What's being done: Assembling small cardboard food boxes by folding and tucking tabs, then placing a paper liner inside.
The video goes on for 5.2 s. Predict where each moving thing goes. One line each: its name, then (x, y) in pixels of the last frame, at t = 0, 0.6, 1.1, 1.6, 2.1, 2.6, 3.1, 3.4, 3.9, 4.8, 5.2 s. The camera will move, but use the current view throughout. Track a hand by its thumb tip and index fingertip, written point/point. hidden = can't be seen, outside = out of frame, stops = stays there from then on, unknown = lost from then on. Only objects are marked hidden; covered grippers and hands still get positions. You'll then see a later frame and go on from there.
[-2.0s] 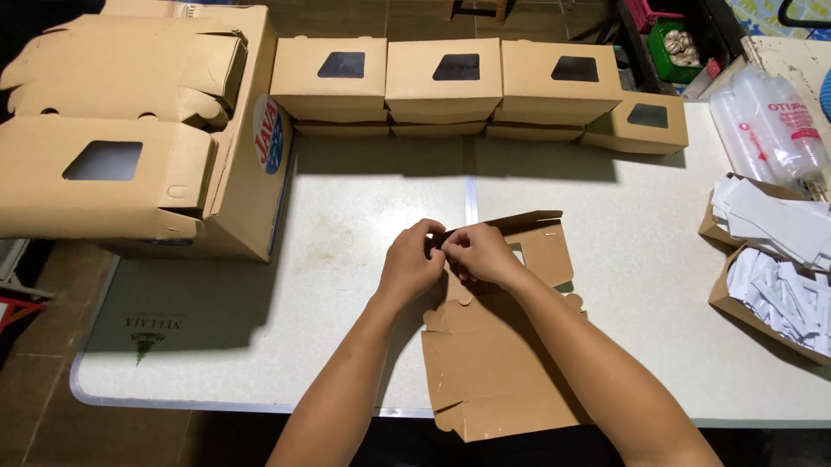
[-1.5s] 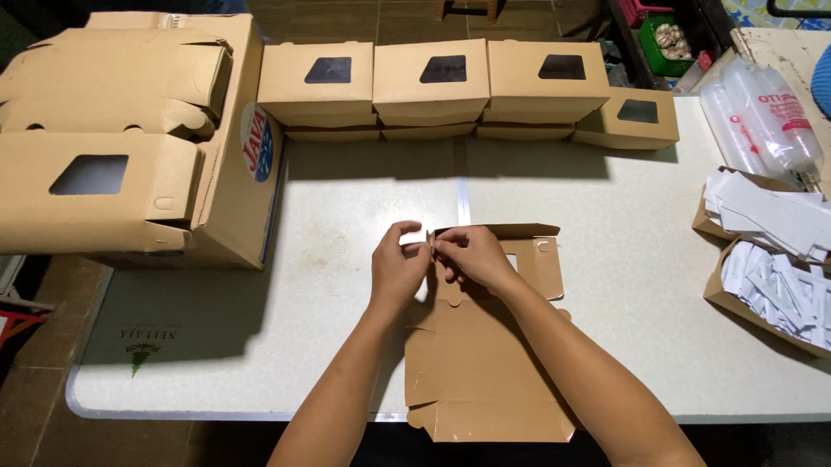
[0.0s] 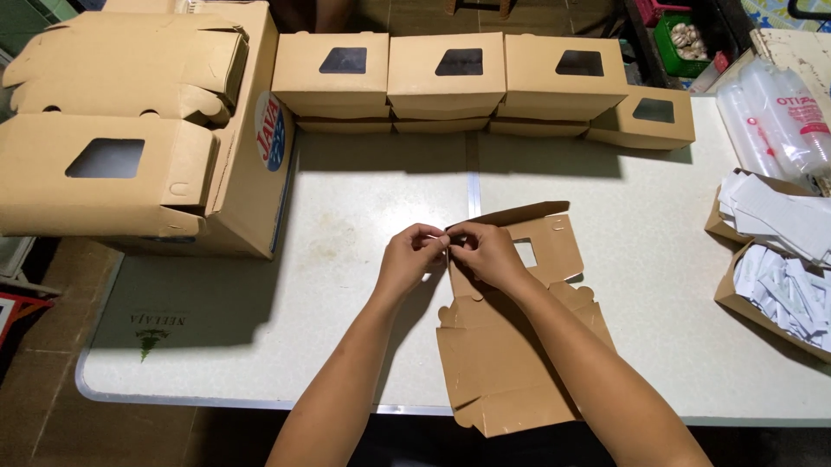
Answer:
brown cardboard food box with window: (517, 319) (498, 329) (509, 324) (520, 331) (518, 330) (515, 325) (506, 320) (499, 318) (492, 318) (501, 290) (495, 269)
left hand: (446, 244)/(442, 236) (444, 241)/(441, 229) (533, 240)/(531, 212) (549, 219)/(548, 228) (546, 233)/(528, 224) (544, 231)/(545, 230) (542, 227)/(538, 227) (532, 230)/(533, 230) (535, 236)/(535, 234) (439, 242)/(429, 227) (426, 262)/(430, 253)
right hand: (455, 247)/(448, 234) (569, 214)/(589, 195) (545, 247)/(549, 239) (548, 233)/(545, 239) (555, 232)/(549, 234) (562, 229)/(553, 231) (549, 230)/(545, 232) (554, 231)/(547, 229) (545, 237)/(539, 234) (567, 224)/(568, 215) (554, 222)/(572, 197)

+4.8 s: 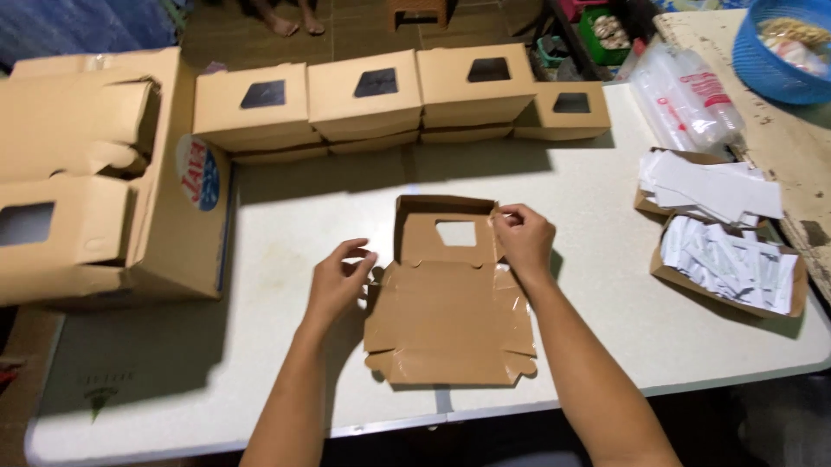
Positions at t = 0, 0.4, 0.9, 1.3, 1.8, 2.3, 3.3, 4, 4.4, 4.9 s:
brown cardboard food box with window: (449, 293) (435, 275) (430, 255) (432, 256) (430, 251) (418, 248) (447, 246) (425, 235) (425, 236) (414, 226)
left hand: (375, 257)/(366, 243) (366, 278)/(371, 268) (358, 258)/(348, 246) (375, 271)/(357, 255) (378, 267)/(383, 254) (380, 252)/(389, 261) (394, 280)/(398, 263) (396, 262)/(391, 267) (381, 259)/(379, 261) (380, 260)/(343, 257)
right hand: (500, 220)/(501, 212) (482, 221)/(494, 195) (380, 350)/(404, 304) (411, 315)/(422, 306) (429, 276)/(425, 279) (424, 278)/(410, 278) (422, 271)/(412, 270) (407, 279)/(392, 270) (401, 301)/(397, 271) (434, 344)/(436, 294)

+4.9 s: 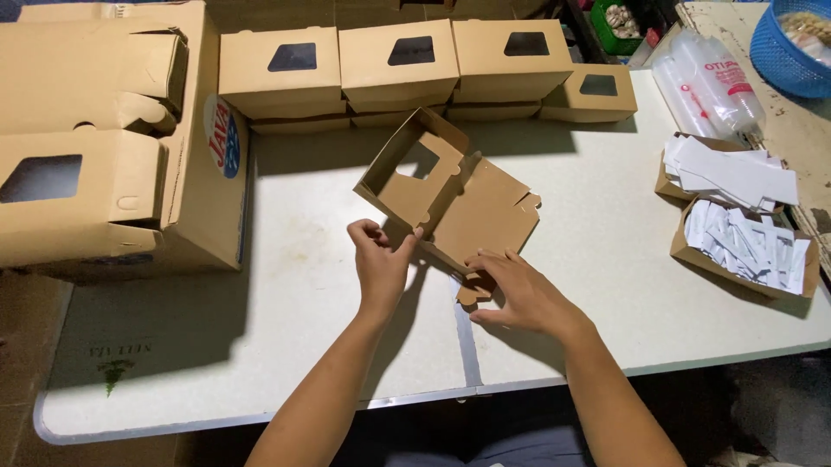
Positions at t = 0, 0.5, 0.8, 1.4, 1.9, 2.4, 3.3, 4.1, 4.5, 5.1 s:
brown cardboard food box with window: (451, 201) (432, 207) (430, 211) (428, 204) (425, 201) (425, 198) (436, 201) (471, 213) (461, 201) (472, 225)
left hand: (415, 234)/(376, 230) (449, 260)/(455, 256) (445, 252)/(449, 253) (447, 250)/(453, 251) (449, 254)/(452, 257) (450, 260)/(459, 255) (410, 254)/(401, 266) (473, 291)/(469, 286) (430, 260)/(433, 265) (426, 260)/(412, 260)
right hand: (469, 320)/(468, 271) (484, 271)/(484, 266) (470, 270)/(477, 270) (463, 266)/(481, 271) (459, 268)/(467, 268) (465, 269)/(470, 266) (514, 224)/(519, 211) (532, 256)/(537, 243) (480, 292)/(488, 262) (465, 279)/(454, 267)

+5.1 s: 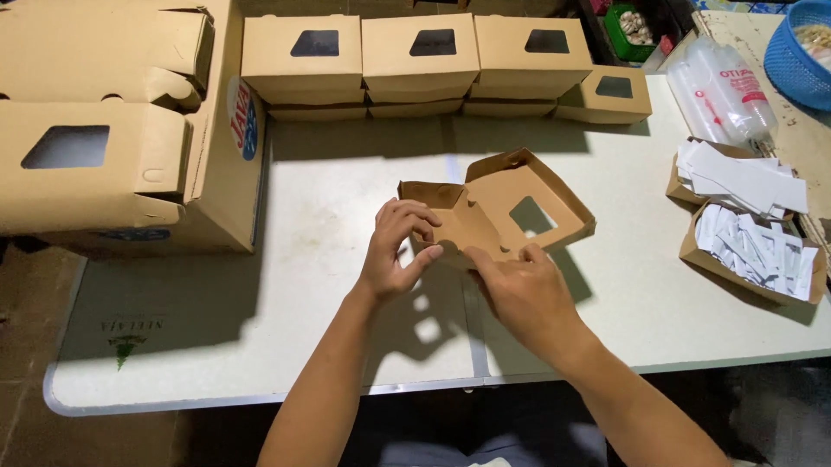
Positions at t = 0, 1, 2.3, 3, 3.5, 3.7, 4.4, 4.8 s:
brown cardboard food box with window: (491, 214) (475, 214) (474, 215) (473, 217) (473, 214) (476, 213) (497, 211) (477, 213)
left hand: (444, 247)/(428, 246) (431, 220)/(428, 221) (430, 217)/(419, 223) (430, 219)/(427, 203) (433, 221)/(429, 207) (431, 215)/(425, 198) (432, 221)/(442, 206) (446, 235)/(442, 231)
right hand: (481, 268)/(470, 255) (449, 224)/(447, 219) (453, 229)/(456, 225) (455, 229)/(459, 226) (451, 229)/(452, 220) (448, 227)/(445, 214) (448, 213)/(468, 240) (461, 214)/(455, 219)

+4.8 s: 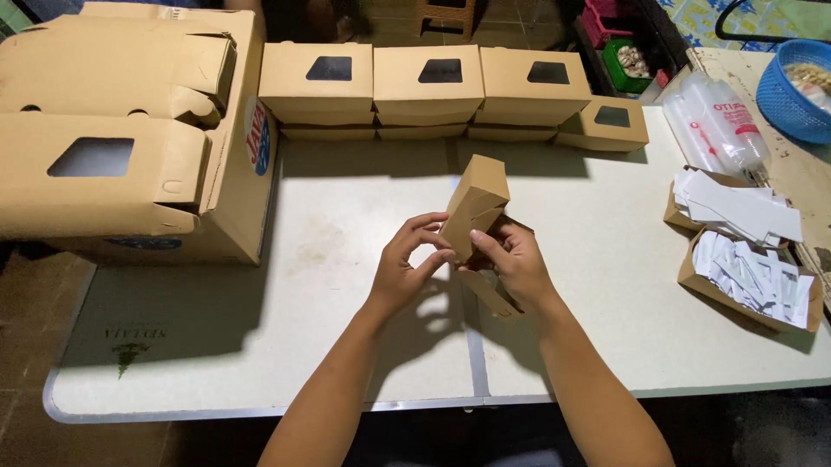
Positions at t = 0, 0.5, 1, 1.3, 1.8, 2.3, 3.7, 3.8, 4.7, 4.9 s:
brown cardboard food box with window: (483, 231) (480, 230) (472, 230) (472, 230) (477, 224) (481, 256) (471, 244) (464, 243) (473, 231) (472, 240)
left hand: (453, 252)/(448, 248) (448, 244)/(440, 242) (444, 239)/(434, 240) (442, 239)/(432, 241) (440, 236)/(432, 234) (441, 237)/(432, 241) (410, 211)/(407, 215) (394, 206)/(396, 215) (427, 248)/(422, 217) (442, 264)/(422, 201)
right hand: (467, 232)/(462, 236) (456, 241)/(453, 231) (453, 238)/(450, 229) (455, 237)/(451, 227) (460, 238)/(460, 228) (454, 247)/(455, 234) (474, 308)/(460, 310) (483, 309)/(473, 311) (526, 238)/(528, 193) (518, 260)/(529, 197)

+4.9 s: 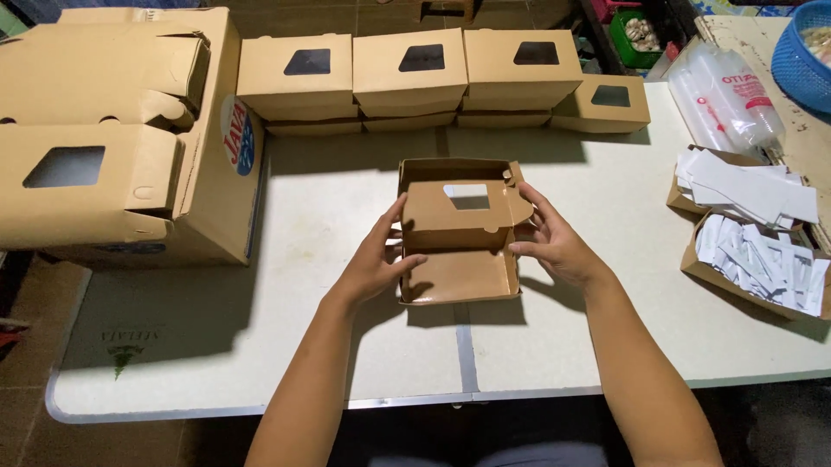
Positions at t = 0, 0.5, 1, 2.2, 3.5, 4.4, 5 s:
brown cardboard food box with window: (458, 233) (459, 234) (472, 245) (442, 243) (444, 245) (442, 248) (436, 245)
white paper liner: (753, 187) (753, 187) (753, 187) (741, 183) (476, 231) (444, 288) (444, 288)
left hand: (427, 260)/(406, 196) (426, 262)/(395, 198) (415, 231)/(409, 190) (399, 223)/(389, 191) (384, 223)/(371, 194) (386, 225)/(375, 195) (395, 225)/(384, 194)
right hand: (507, 254)/(518, 186) (510, 265)/(522, 188) (518, 207)/(523, 186) (735, 205)/(746, 185) (502, 254)/(497, 260) (505, 272)/(498, 266) (767, 263)/(772, 263)

